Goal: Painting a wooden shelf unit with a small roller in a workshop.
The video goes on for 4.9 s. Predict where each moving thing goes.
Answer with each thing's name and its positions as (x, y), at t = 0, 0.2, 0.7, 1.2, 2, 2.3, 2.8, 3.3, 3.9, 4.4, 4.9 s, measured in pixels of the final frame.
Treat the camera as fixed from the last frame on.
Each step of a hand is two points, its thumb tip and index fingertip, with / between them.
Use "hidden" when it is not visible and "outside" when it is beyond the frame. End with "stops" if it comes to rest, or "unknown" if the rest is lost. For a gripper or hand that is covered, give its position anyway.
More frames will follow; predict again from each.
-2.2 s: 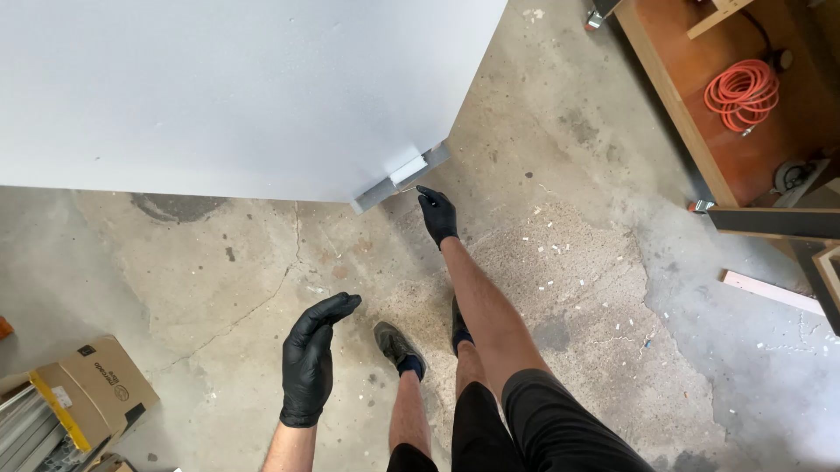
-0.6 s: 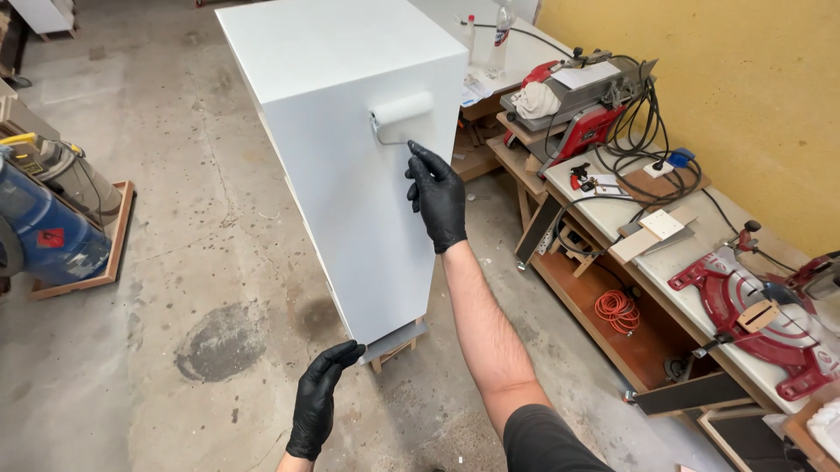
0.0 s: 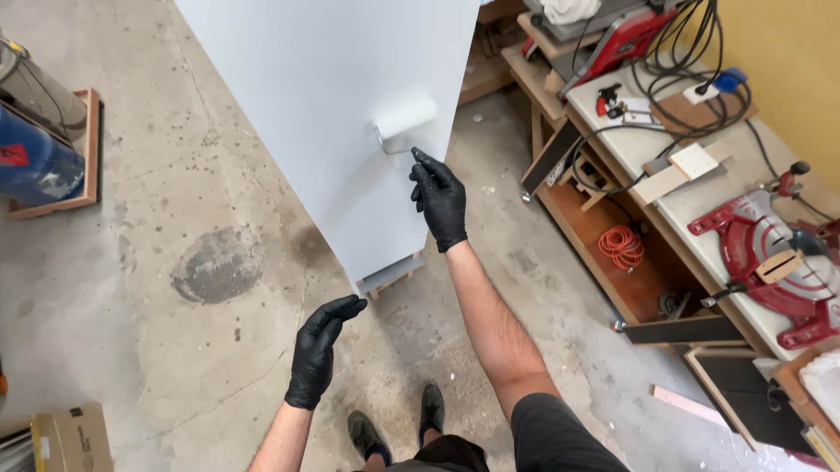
small white paint roller: (406, 122) (408, 184) (403, 248) (404, 265) (414, 234) (419, 201) (430, 90) outside (447, 137) (432, 224) (422, 254)
left hand: (339, 317)/(353, 300) (347, 314)/(359, 294) (351, 314)/(360, 302) (358, 315)/(366, 306) (363, 309)/(375, 300) (359, 315)/(370, 300) (342, 320)/(354, 302) (350, 333)/(342, 354) (345, 324)/(333, 308) (354, 306)/(338, 290) (347, 297)/(333, 282)
right hand: (416, 168)/(415, 150) (416, 214)/(417, 204) (410, 268)/(409, 261) (411, 281)/(410, 277) (424, 254)/(422, 248) (430, 228)/(429, 219) (441, 139)/(438, 122) (474, 16)/outside (455, 175)/(453, 162) (438, 246)/(438, 239) (428, 269)/(429, 265)

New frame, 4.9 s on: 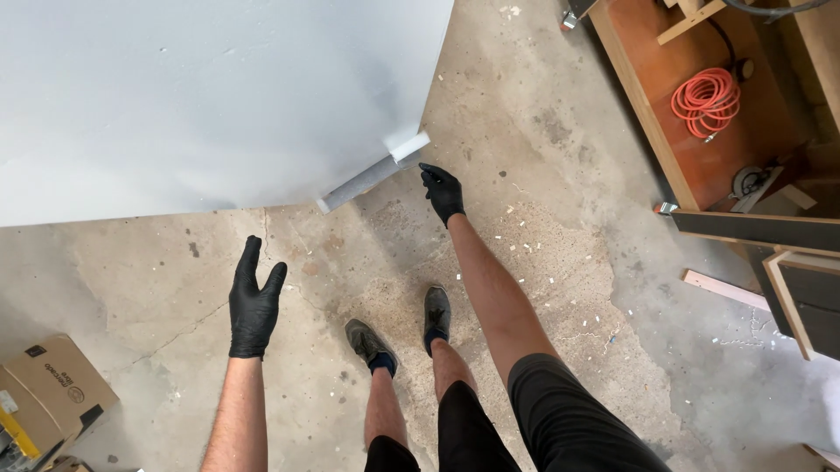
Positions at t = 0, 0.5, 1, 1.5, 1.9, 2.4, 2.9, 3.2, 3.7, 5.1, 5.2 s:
small white paint roller: (409, 148) (410, 143) (423, 66) hidden hidden hidden (334, 101) (364, 158) (364, 181) outside hidden
left hand: (284, 267)/(257, 240) (279, 288)/(251, 259) (180, 366)/(163, 316) outside outside outside outside outside outside outside outside
right hand: (422, 172)/(421, 164) (423, 169)/(424, 161) (453, 142)/(452, 111) outside unknown

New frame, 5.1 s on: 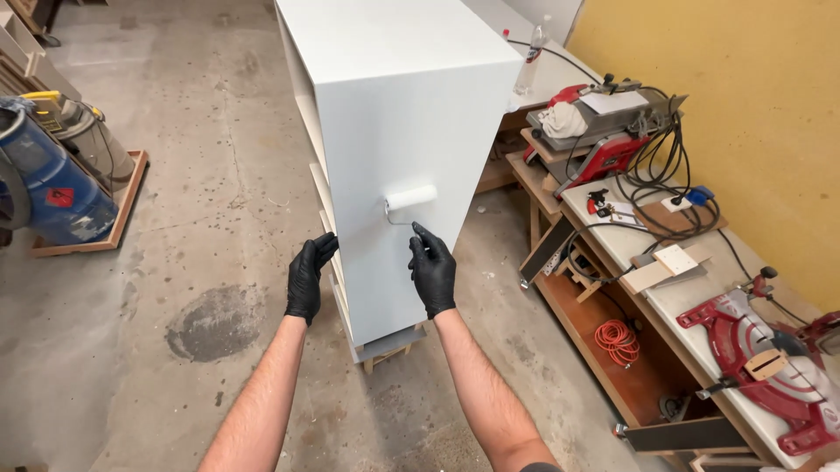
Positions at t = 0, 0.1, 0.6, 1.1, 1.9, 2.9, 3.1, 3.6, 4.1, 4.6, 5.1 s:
small white paint roller: (411, 199) (411, 173) (415, 78) (392, 202) (370, 334) (362, 333) (364, 313) (358, 239) (336, 120) (454, 121) (496, 121)
left hand: (310, 241)/(329, 233) (308, 242)/(328, 232) (311, 244)/(328, 233) (309, 244)/(330, 234) (298, 253)/(321, 239) (300, 239)/(325, 229) (301, 234)/(327, 226) (291, 224)/(329, 222) (295, 227)/(330, 224) (303, 235)/(329, 226) (300, 242)/(324, 230)
right hand: (414, 239)/(415, 226) (415, 216)/(415, 202) (418, 142)/(420, 124) (392, 241)/(396, 228) (373, 356)/(374, 349) (367, 353)/(367, 346) (368, 335)/(371, 329) (362, 275)/(363, 262) (341, 173)/(345, 159) (453, 173)/(458, 160) (499, 163)/(499, 152)

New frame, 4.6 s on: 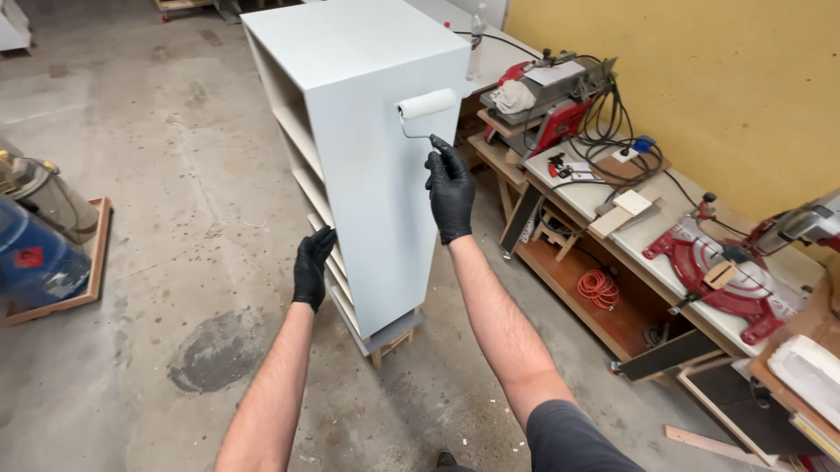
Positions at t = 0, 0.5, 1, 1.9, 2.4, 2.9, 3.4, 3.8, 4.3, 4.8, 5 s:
small white paint roller: (427, 106) (459, 103) (468, 286) (344, 347) (234, 331) (256, 302) (340, 249) (347, 207) (338, 169) (356, 148) (356, 217)
left hand: (305, 236)/(326, 225) (305, 241)/(323, 228) (315, 312)/(313, 304) (219, 406)/(236, 401) (178, 343)/(197, 343) (193, 305)/(209, 311) (240, 244)/(257, 243) (262, 182)/(293, 171) (257, 166)/(306, 168) stops
right hand: (433, 151)/(435, 139) (468, 139)/(466, 130) (478, 310)/(477, 301) (366, 373)/(360, 363) (253, 360)/(251, 349) (253, 342)/(259, 329) (339, 292)/(345, 278) (355, 243)/(356, 231) (345, 210)/(345, 196) (362, 190)/(365, 176) (355, 252)/(357, 241)

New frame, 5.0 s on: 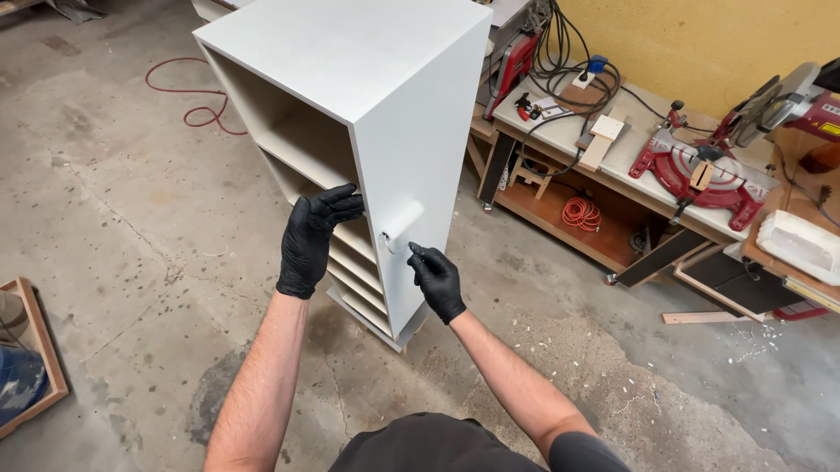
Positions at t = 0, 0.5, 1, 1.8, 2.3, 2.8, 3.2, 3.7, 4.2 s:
small white paint roller: (402, 220) (403, 199) (381, 123) (417, 110) (424, 275) (447, 350) (435, 370) (456, 395) (455, 411)
left hand: (302, 197)/(350, 182) (304, 197)/(349, 182) (300, 198)/(348, 182) (303, 199)/(352, 187) (300, 215)/(331, 192) (306, 400)/(324, 391) (286, 398)/(303, 388) (309, 445)/(319, 429) (300, 459)/(306, 460)
right hand: (412, 258)/(412, 246) (416, 236)/(415, 225) (407, 183)/(407, 163) (443, 152)/(442, 129) (438, 305)/(435, 293) (455, 387)/(455, 373) (444, 410)/(443, 395) (462, 437)/(461, 421) (460, 451)/(459, 436)

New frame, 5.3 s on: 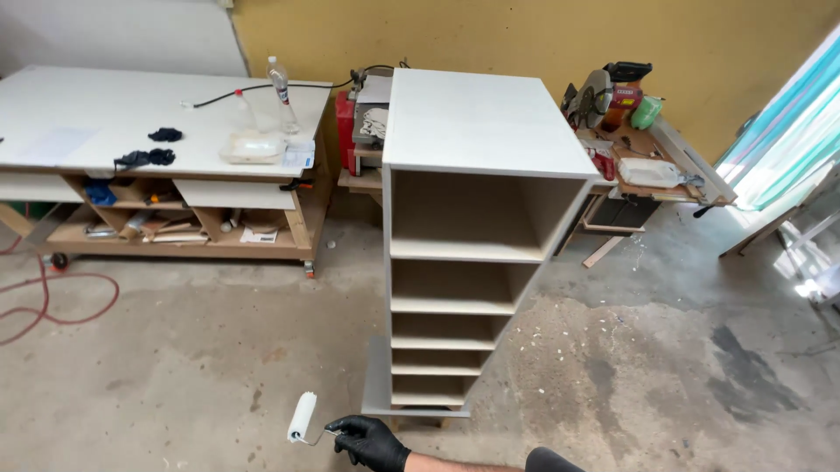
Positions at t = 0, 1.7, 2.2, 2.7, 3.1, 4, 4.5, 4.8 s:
small white paint roller: (303, 417) hidden hidden (316, 251) (229, 155) (260, 149) (262, 173) (262, 159)

